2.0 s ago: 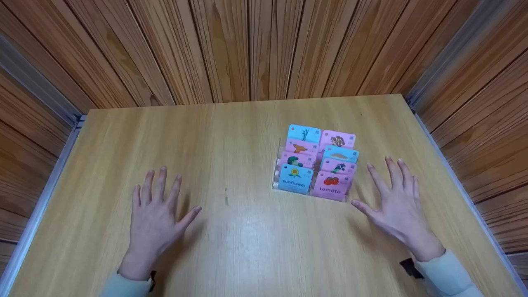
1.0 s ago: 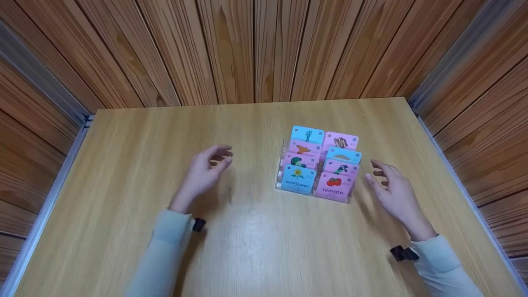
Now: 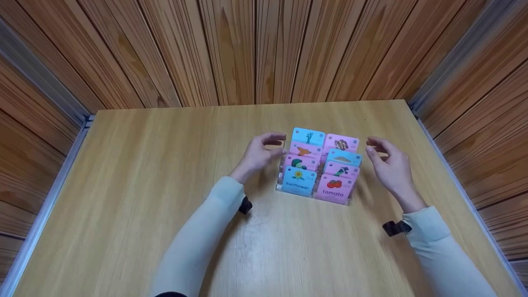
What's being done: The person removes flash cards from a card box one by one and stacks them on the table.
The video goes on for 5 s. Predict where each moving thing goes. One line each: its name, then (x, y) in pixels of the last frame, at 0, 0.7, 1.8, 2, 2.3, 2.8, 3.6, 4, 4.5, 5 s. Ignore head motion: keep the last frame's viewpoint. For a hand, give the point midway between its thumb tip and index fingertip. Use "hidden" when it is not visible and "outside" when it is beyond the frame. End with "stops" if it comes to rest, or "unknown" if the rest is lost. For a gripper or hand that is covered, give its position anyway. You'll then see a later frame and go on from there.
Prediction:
pink mushroom flash card: (341, 146) (341, 146) (340, 147) (341, 147) (341, 146) (347, 143) (387, 151) (385, 170) (378, 190) (373, 196)
right hand: (373, 143) (362, 138) (358, 143) (358, 143) (359, 143) (367, 137) (408, 147) (404, 166) (397, 182) (390, 189)

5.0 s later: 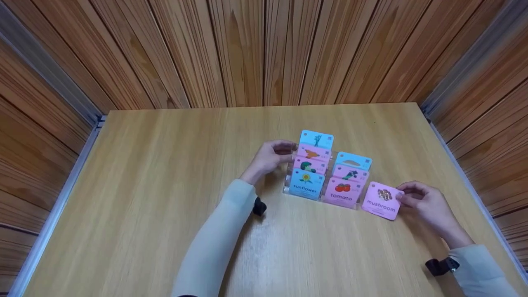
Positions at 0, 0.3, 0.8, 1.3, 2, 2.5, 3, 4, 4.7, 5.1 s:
pink mushroom flash card: (383, 200) (379, 203) (376, 212) (377, 213) stops
right hand: (401, 194) (398, 197) (393, 203) (393, 205) (400, 193) (395, 177) (386, 162) (371, 163) (371, 165) (376, 161)

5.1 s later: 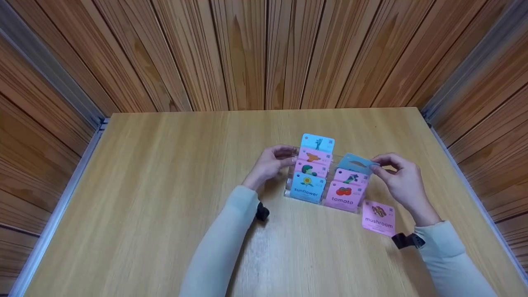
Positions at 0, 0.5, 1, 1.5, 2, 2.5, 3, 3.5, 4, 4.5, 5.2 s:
blue soil flash card: (356, 166) (368, 159) (391, 160) (397, 169) (396, 182) (385, 202) (380, 214) (380, 217) stops
right hand: (377, 164) (393, 159) (415, 161) (421, 170) (418, 180) (405, 195) (396, 203) (394, 206) stops

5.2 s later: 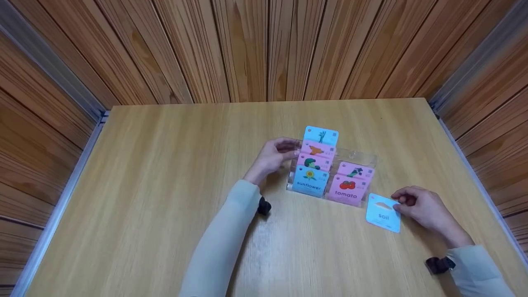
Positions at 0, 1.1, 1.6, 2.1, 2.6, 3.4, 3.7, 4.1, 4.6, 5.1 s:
pink cucumber flash card: (355, 173) (355, 173) (355, 173) (354, 175) (354, 176) (360, 174) (366, 170) (376, 170) (389, 176) (395, 187)
right hand: (399, 202) (386, 175) (377, 175) (377, 178) (376, 179) (385, 173) (392, 170) (401, 170) (412, 175) (419, 184)

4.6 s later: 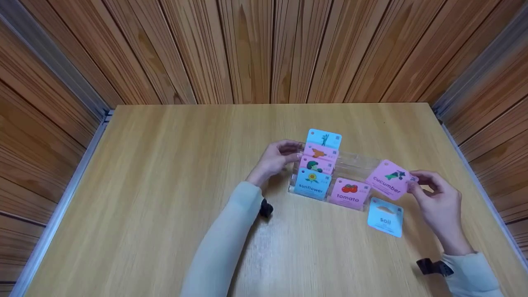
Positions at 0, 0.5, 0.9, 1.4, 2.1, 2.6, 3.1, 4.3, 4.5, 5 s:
pink cucumber flash card: (391, 180) (398, 192) (397, 199) (391, 209) (388, 215) (385, 216) (385, 218) stops
right hand: (415, 179) (421, 189) (419, 195) (412, 202) (406, 207) (403, 210) (403, 211) (392, 191) (387, 192) (377, 194)

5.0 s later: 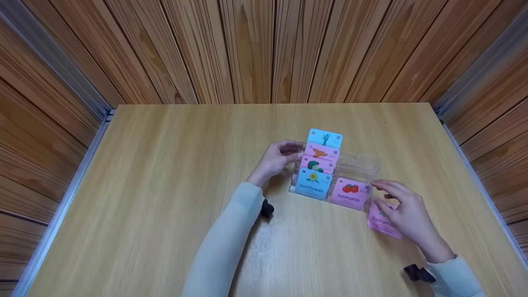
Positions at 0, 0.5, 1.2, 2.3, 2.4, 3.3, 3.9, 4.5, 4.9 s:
pink tomato flash card: (350, 194) (349, 195) (348, 196) (355, 192) (357, 192) (381, 196) (391, 207) (388, 215) (387, 218)
right hand: (378, 194) (374, 195) (368, 197) (378, 194) (381, 193) (401, 194) (412, 200) (407, 205) (403, 209)

